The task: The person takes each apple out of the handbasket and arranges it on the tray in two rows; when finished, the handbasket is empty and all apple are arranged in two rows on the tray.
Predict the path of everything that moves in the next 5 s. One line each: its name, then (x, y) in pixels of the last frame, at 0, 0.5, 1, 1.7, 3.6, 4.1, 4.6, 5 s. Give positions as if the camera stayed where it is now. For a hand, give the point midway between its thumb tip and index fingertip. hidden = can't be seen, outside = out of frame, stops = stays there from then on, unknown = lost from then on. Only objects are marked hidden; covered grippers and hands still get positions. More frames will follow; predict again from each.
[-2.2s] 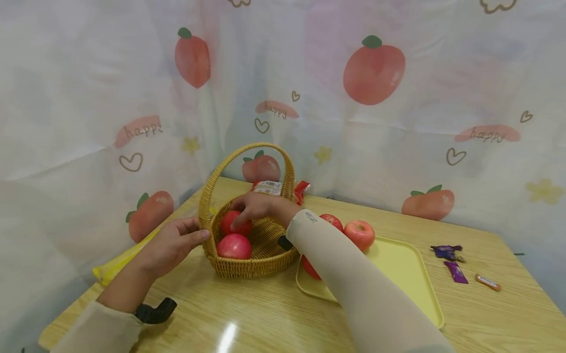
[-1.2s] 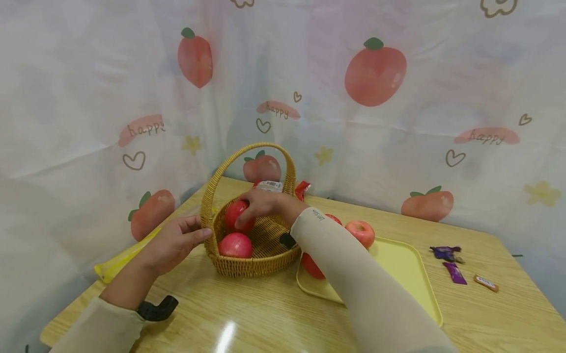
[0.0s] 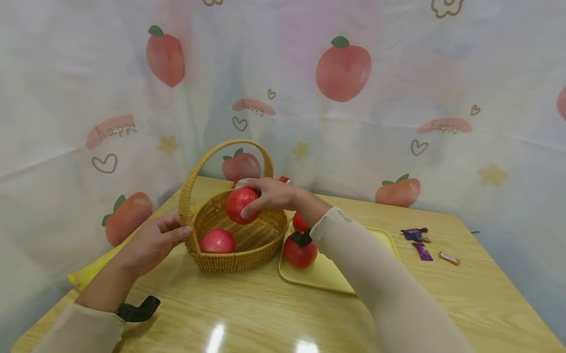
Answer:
dark red apple: (243, 206) (262, 208) (278, 210) (299, 214) (336, 250) stops
right hand: (238, 203) (258, 206) (275, 208) (297, 214) (333, 248) (333, 246) (334, 243) (334, 237)

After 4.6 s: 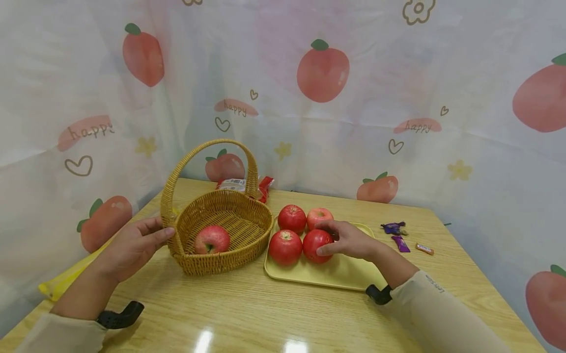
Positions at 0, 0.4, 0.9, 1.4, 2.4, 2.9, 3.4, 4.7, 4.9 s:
right hand: (317, 240) (317, 234) (307, 226) (280, 227) (243, 230) (226, 233) (214, 232) (211, 240) (214, 235)

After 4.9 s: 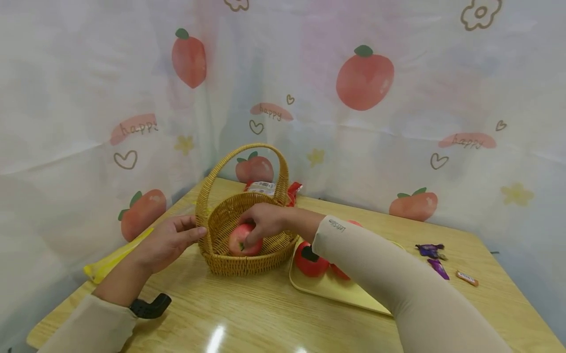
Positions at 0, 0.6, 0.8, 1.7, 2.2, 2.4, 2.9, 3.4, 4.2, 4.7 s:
pink apple: (246, 241) (259, 230) (265, 230) (312, 231) (339, 240) (348, 241) (373, 248) (387, 257) (384, 272) (385, 271)
right hand: (242, 238) (258, 225) (264, 225) (312, 226) (341, 232) (351, 234) (378, 243) (391, 254) (389, 267) (390, 260)

